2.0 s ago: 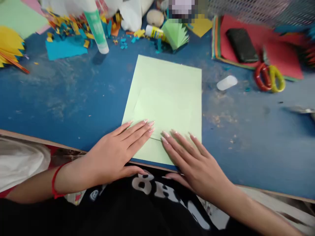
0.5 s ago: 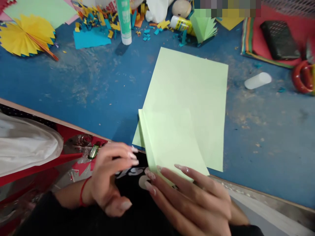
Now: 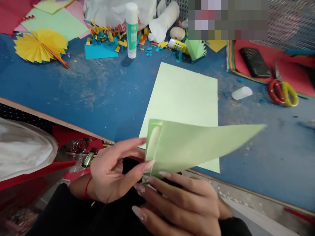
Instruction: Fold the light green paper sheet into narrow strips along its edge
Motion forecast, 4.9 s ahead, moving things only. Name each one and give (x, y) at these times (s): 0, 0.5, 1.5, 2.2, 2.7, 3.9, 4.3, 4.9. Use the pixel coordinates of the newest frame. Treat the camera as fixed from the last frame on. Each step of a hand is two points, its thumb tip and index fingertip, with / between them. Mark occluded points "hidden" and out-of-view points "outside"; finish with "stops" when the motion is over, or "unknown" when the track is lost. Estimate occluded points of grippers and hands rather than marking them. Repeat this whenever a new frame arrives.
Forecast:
small light green pleated paper sheet: (190, 146) (189, 117) (182, 129) (182, 123) (179, 127) (179, 129) (177, 130) (180, 132)
left hand: (150, 161)/(149, 144) (174, 140)/(180, 130) (159, 138)/(163, 140) (163, 138)/(170, 134) (170, 157)/(172, 131) (165, 161)/(173, 136) (160, 147)/(167, 142) (166, 148)/(162, 143)

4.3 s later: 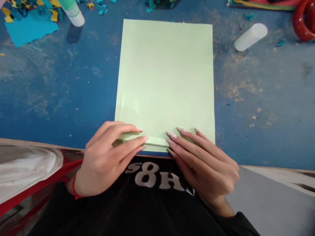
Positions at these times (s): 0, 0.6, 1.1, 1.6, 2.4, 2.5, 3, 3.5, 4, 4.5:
small light green pleated paper sheet: (157, 118) (160, 120) (158, 120) (155, 119) (150, 118) (151, 117) (151, 113) (148, 112) (146, 114) (145, 116)
left hand: (139, 144)/(146, 137) (144, 144)/(139, 140) (139, 145)/(145, 148) (129, 134)/(123, 145) (144, 138)/(150, 131) (156, 140)/(161, 138) (146, 134)/(152, 135) (146, 136)/(151, 136) (143, 150)/(150, 137) (140, 152)/(141, 131)
right hand: (173, 150)/(167, 144) (175, 146)/(171, 142) (176, 150)/(174, 145) (176, 136)/(185, 141) (177, 127)/(188, 137) (178, 127)/(188, 138) (172, 139)/(178, 140) (180, 139)/(170, 133) (176, 143)/(167, 134) (150, 154)/(144, 138)

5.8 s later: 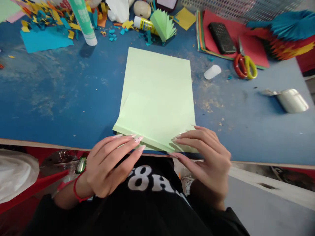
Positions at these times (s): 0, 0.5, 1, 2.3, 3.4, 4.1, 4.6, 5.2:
small light green pleated paper sheet: (154, 123) (153, 121) (151, 122) (151, 122) (151, 125) (143, 126) (154, 140) (154, 186)
left hand: (134, 152)/(144, 148) (151, 143)/(159, 138) (148, 146)/(156, 140) (149, 155)/(155, 137) (116, 148)/(123, 125) (133, 141)/(131, 134) (145, 149)/(145, 130) (150, 180)/(172, 177)
right hand: (170, 148)/(175, 144) (169, 144)/(172, 143) (171, 146)/(168, 144) (151, 158)/(154, 143) (169, 155)/(168, 145) (166, 150)/(159, 147) (143, 171)/(140, 153) (180, 170)/(177, 168)

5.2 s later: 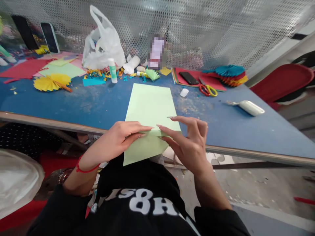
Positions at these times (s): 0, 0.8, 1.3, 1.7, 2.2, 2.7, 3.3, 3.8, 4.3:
small light green pleated paper sheet: (147, 141) (153, 110) (152, 116) stops
left hand: (143, 133)/(156, 131) (142, 104)/(148, 104) (136, 127)/(143, 124) (132, 124)/(136, 125) (139, 118)/(134, 122) (135, 120)/(133, 122) (140, 121)/(143, 122) (141, 129)/(149, 122) (131, 133)/(138, 120)
right hand: (163, 132)/(159, 126) (169, 110)/(162, 107) (168, 129)/(160, 125) (168, 131)/(163, 125) (164, 122)/(166, 124) (165, 122)/(168, 124) (163, 125)/(168, 124) (150, 132)/(147, 126) (162, 138)/(163, 123)

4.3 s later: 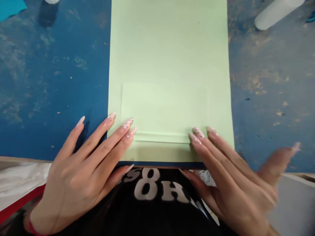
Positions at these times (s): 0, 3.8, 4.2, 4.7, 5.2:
small light green pleated paper sheet: (164, 113) (160, 124) (160, 125) (161, 130) (164, 133)
right hand: (184, 161)/(190, 137) (194, 139)/(196, 138) (202, 141)/(195, 136) (204, 143)/(195, 129) (205, 149)/(193, 139)

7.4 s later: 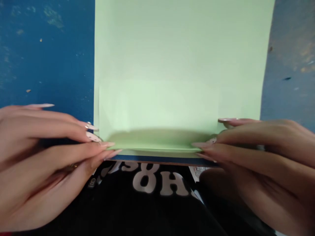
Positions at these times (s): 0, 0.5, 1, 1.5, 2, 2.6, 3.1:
small light green pleated paper sheet: (158, 115) (160, 114) (161, 112) (163, 115) (155, 129) (151, 120) (154, 118)

